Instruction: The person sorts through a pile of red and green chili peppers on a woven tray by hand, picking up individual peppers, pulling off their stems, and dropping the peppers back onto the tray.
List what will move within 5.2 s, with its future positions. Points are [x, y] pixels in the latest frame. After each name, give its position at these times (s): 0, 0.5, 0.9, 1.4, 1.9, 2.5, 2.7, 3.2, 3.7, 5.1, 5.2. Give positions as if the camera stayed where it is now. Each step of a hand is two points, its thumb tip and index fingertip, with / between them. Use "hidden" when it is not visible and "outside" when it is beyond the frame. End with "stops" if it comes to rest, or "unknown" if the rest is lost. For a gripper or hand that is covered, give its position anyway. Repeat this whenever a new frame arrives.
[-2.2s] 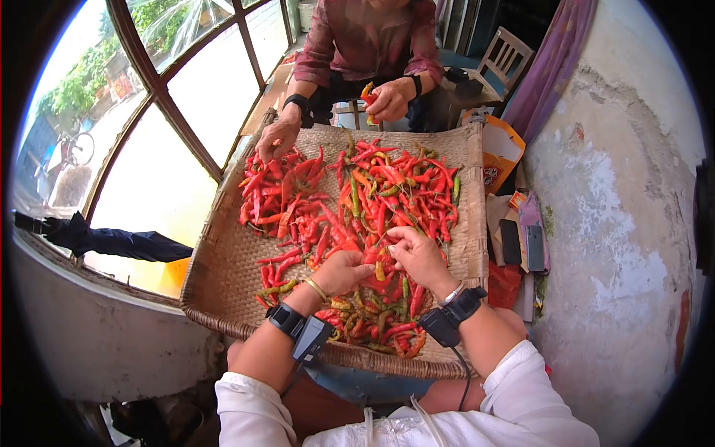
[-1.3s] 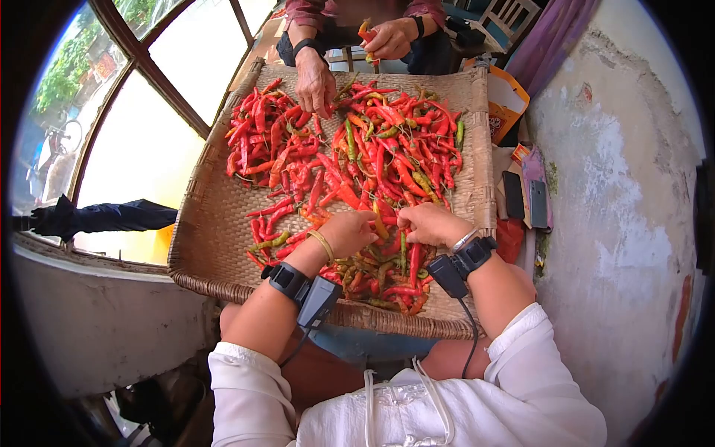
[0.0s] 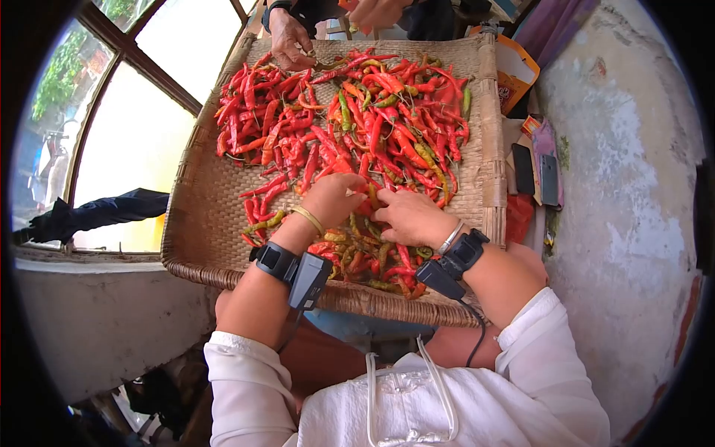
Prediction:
yellow chili pepper: hidden [372, 185] [396, 178] [383, 184] [306, 96] stops
long red chili pepper: [403, 255] [403, 255] [403, 255] [403, 255] [400, 251] [382, 178] [389, 180] hidden hidden hidden hidden
green chili pepper: hidden hidden hidden [403, 233] [403, 233] [403, 233] [403, 233] [401, 244] [384, 178] [312, 122] [312, 122]
left hand: [360, 194]/[363, 179] [362, 187]/[360, 192] [324, 139]/[330, 148] [380, 198]/[378, 202] [292, 131]/[292, 121] [367, 191]/[379, 188] [382, 204]/[385, 205] [357, 176]/[365, 171] [380, 200]/[385, 201] [361, 192]/[359, 179] [364, 203]/[365, 189]
right hand: [387, 236]/[380, 222] [376, 200]/[366, 184] [392, 173]/[392, 155] [396, 163]/[394, 165] [402, 228]/[394, 225] [377, 197]/[382, 196] [377, 197]/[374, 198] [407, 227]/[398, 222] [378, 182]/[379, 191] [401, 203]/[401, 199] [397, 203]/[397, 198]

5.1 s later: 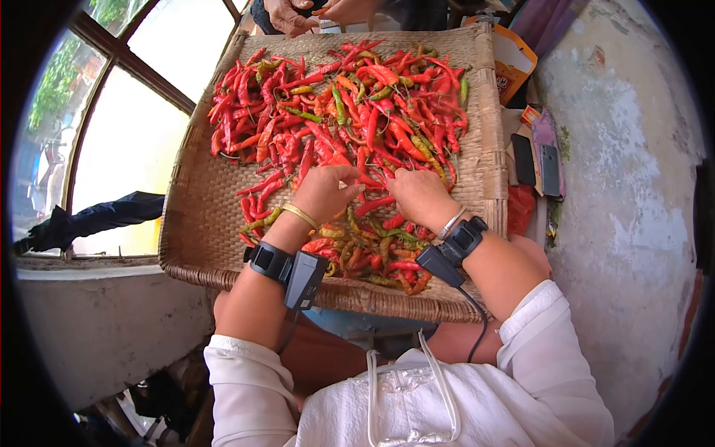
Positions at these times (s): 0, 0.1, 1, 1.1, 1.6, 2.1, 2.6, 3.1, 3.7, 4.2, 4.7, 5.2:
curved red chili pepper: [374, 205] [378, 201] [378, 179] [376, 178] hidden hidden hidden hidden hidden hidden hidden hidden
slender yellow-green chili pepper: hidden hidden hidden hidden hidden hidden hidden hidden hidden [376, 202] [298, 166] [372, 173]
plump red chili pepper: hidden hidden hidden hidden hidden hidden hidden hidden hidden hidden [354, 185] [326, 161]
left hand: [358, 187]/[356, 174] [362, 198]/[362, 184] [376, 188]/[374, 183] [381, 194]/[379, 195] [338, 149]/[344, 144] [381, 198]/[374, 207] [340, 148]/[347, 146] [372, 216]/[372, 197] [364, 219]/[366, 200] [365, 206]/[379, 182] [338, 160]/[341, 165] [304, 139]/[314, 140]
right hand: [400, 197]/[400, 192] [396, 197]/[395, 192] [381, 169]/[385, 173] [385, 159]/[388, 166] [416, 193]/[413, 192] [381, 180]/[375, 180] [400, 229]/[396, 222] [393, 199]/[399, 194] [398, 209]/[405, 190] [386, 215]/[390, 207] [384, 194]/[386, 168] [408, 179]/[419, 183]

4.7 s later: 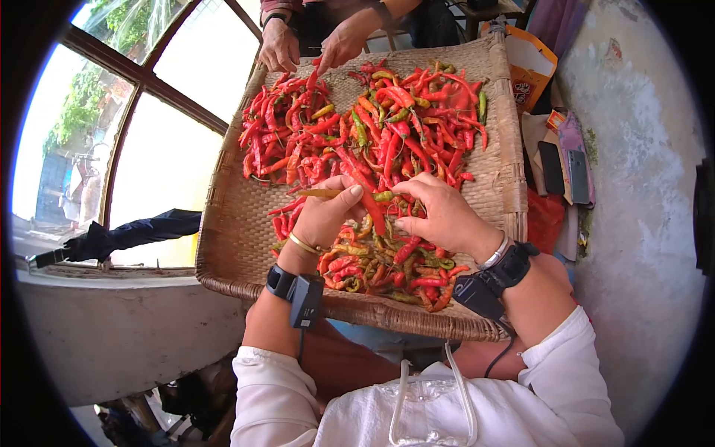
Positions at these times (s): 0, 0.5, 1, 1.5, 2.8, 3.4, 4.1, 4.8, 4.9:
slender yellow-green chili pepper: [318, 193] [390, 196] [391, 219] hidden hidden hidden hidden hidden hidden
plump red chili pepper: [372, 209] [345, 188] hidden hidden hidden hidden hidden hidden hidden
wrinkled yellow-green chili pepper: hidden hidden hidden hidden [388, 171] [324, 110] stops
left hand: [355, 186]/[359, 190] [323, 168]/[332, 168] [394, 228]/[397, 214] [320, 147]/[316, 134] [380, 193]/[389, 204] [319, 151]/[325, 138] [310, 152]/[317, 140] [408, 225]/[404, 202] [405, 224]/[399, 195]
right hand: [400, 217]/[402, 192] [425, 201]/[437, 203] [405, 216]/[416, 223] [425, 202]/[430, 196] [385, 220]/[387, 213] [394, 228]/[399, 227] [426, 226]/[432, 213] [403, 204]/[396, 201] [404, 202]/[396, 198]

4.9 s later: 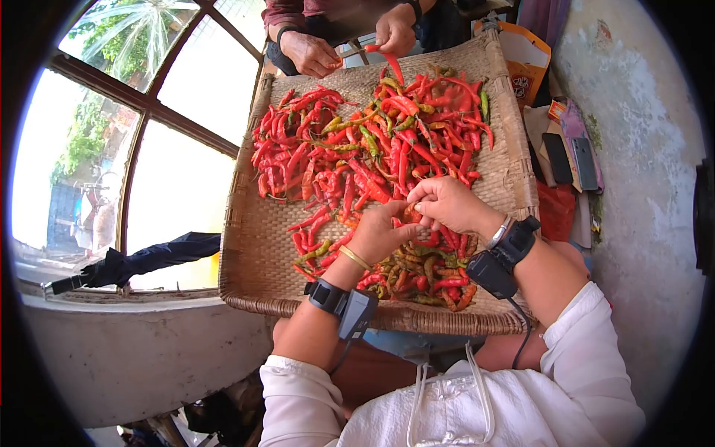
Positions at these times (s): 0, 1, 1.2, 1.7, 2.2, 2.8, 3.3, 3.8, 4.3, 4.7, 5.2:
left hand: [422, 228]/[414, 201] [407, 211]/[411, 206] [417, 224]/[417, 219] [409, 217]/[410, 229] [397, 199]/[399, 190] [415, 216]/[419, 205] [383, 197]/[390, 193] [394, 204]/[400, 194] [416, 230]/[416, 214] [420, 227]/[426, 220] [346, 178]/[346, 167]
right hand: [420, 207]/[411, 204] [422, 225]/[423, 221] [413, 212]/[411, 211] [421, 173]/[414, 170] [429, 210]/[420, 174] [412, 208]/[411, 199] [410, 208]/[417, 204] [439, 203]/[440, 186] [437, 199]/[432, 193] [407, 203]/[404, 202] [423, 223]/[417, 202]

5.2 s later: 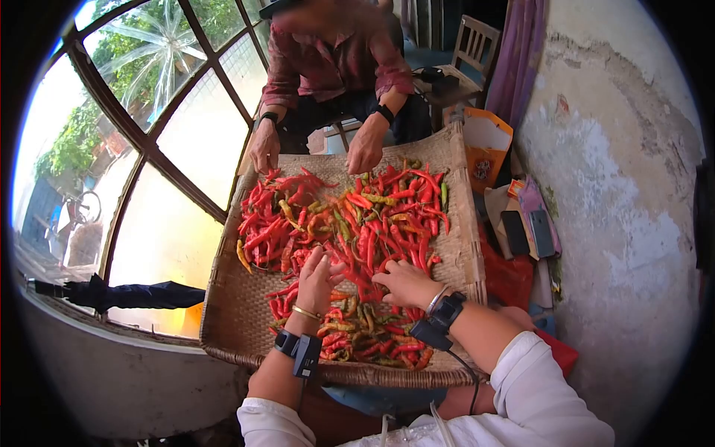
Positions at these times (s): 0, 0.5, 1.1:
left hand: [322, 257]/[322, 247] [375, 297]/[376, 285] [373, 296]/[376, 279]
right hand: [385, 297]/[380, 279] [395, 297]/[391, 293] [373, 290]/[370, 288]

